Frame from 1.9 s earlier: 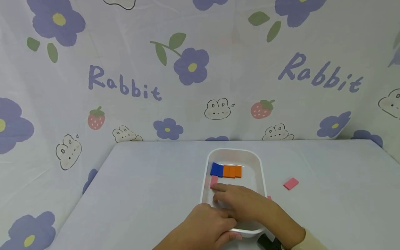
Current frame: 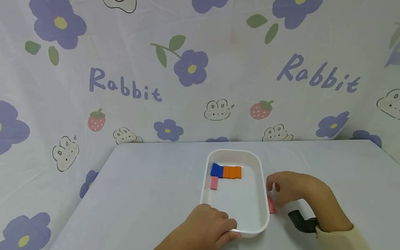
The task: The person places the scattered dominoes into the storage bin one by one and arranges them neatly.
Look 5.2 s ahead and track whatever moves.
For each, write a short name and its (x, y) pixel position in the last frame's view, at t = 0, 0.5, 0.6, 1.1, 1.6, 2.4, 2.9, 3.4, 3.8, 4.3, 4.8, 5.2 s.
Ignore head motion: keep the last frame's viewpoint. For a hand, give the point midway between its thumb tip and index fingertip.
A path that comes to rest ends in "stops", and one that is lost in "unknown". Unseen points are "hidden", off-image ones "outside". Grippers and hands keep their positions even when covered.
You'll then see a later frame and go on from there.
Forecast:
pink domino: (272, 206) (270, 205) (270, 204) (269, 197) (269, 191) (274, 181) (272, 177) (255, 183) (248, 189) (243, 196) (236, 201) (235, 200)
right hand: (269, 192) (265, 197) (264, 197) (261, 195) (261, 190) (266, 179) (263, 176) (249, 183) (242, 187) (239, 192) (234, 196) (233, 199)

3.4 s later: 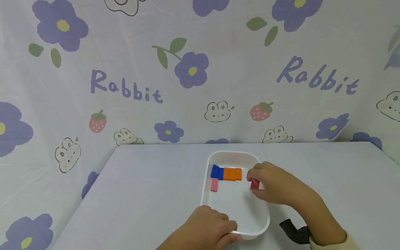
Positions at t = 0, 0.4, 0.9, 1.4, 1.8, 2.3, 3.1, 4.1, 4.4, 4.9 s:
pink domino: (255, 184) (248, 190) (243, 197) (236, 202) (236, 201) (231, 197) (225, 190) (221, 185) stops
right hand: (249, 184) (243, 189) (239, 193) (234, 197) (233, 200) (235, 208) (230, 208) (225, 203) (228, 201) (270, 176)

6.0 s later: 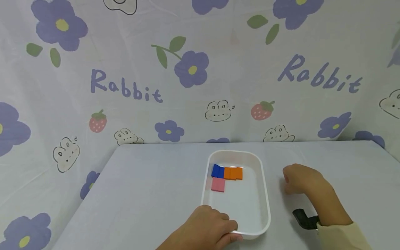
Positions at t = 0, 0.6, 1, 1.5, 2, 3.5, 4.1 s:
pink domino: hidden hidden (283, 177) (277, 165) (259, 164) (232, 196) hidden
right hand: (285, 180) (285, 180) (277, 176) (272, 166) (257, 168) (233, 192) unknown

